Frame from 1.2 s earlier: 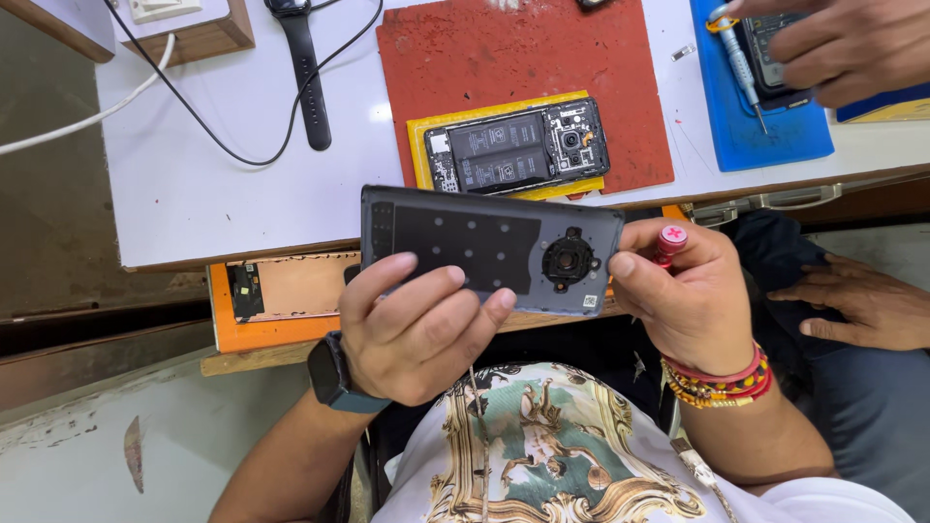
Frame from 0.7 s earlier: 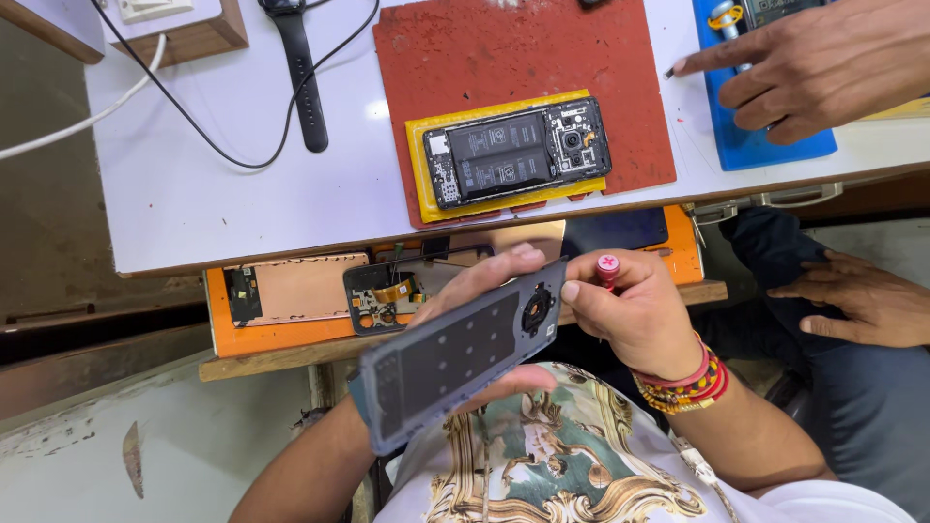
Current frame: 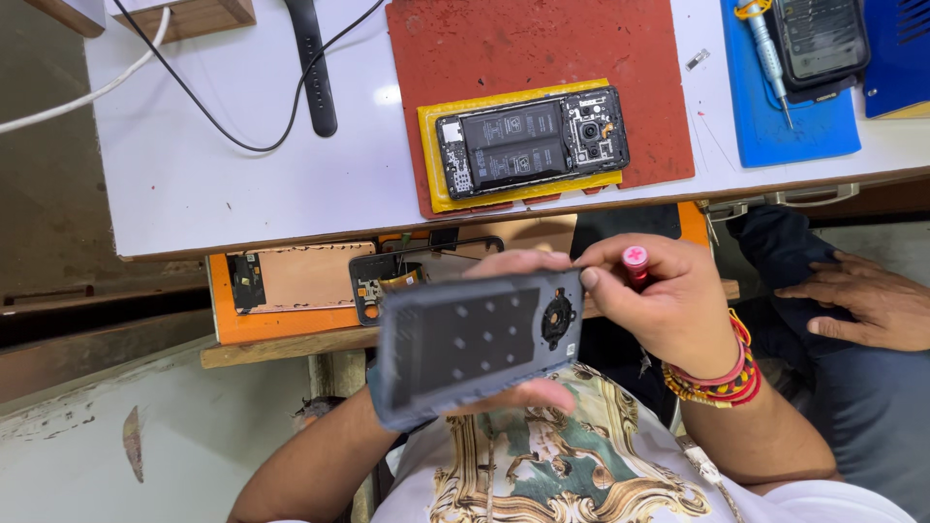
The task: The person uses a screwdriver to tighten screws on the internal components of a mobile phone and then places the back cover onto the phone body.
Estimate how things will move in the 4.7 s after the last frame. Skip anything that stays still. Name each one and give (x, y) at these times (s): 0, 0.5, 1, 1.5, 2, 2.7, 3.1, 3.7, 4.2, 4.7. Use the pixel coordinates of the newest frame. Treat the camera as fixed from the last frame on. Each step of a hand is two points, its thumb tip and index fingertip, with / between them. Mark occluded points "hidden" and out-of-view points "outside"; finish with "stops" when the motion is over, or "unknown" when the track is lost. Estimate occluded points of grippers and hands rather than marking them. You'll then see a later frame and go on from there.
black phone back cover: (487, 341) (496, 311) (543, 321) (539, 342) (556, 323) (449, 294) (464, 293) (530, 157) (532, 152) (532, 148)
red screwdriver with pink cap: (636, 264) (642, 260) (649, 244) (621, 360) (669, 299) (561, 242) (554, 299) (642, 159) (638, 149) (637, 134)
left hand: (570, 422)/(542, 266) (565, 403)/(539, 256) (572, 450)/(586, 328) (592, 414)/(552, 313) (521, 351)/(518, 328) (390, 313)/(383, 268) (384, 323)/(404, 275) (460, 236)/(447, 133) (466, 227)/(459, 130) (467, 221)/(462, 138)
right hand: (590, 275)/(585, 268) (612, 270)/(593, 271) (598, 258)/(596, 240) (622, 444)/(565, 344) (638, 321)/(628, 282) (541, 242)/(534, 216) (535, 348)/(526, 257) (617, 196)/(600, 110) (616, 191)/(599, 106) (615, 192)/(595, 104)

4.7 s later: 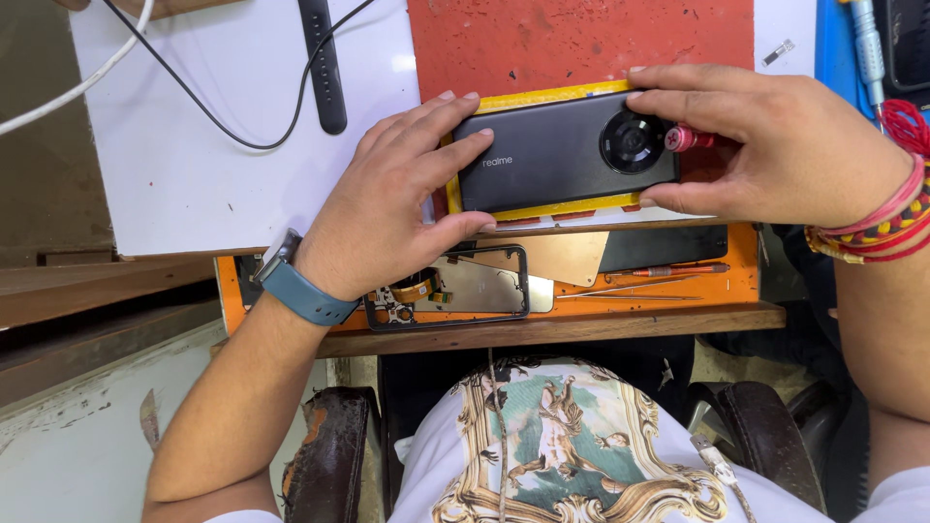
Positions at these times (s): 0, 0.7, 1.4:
red screwdriver with pink cap: (687, 139) (696, 137) (680, 100)
left hand: (490, 228)/(488, 138) (497, 226)/(497, 143) (507, 206)/(505, 83)
right hand: (656, 203)/(641, 103) (662, 200)/(649, 103) (649, 185)/(643, 75)

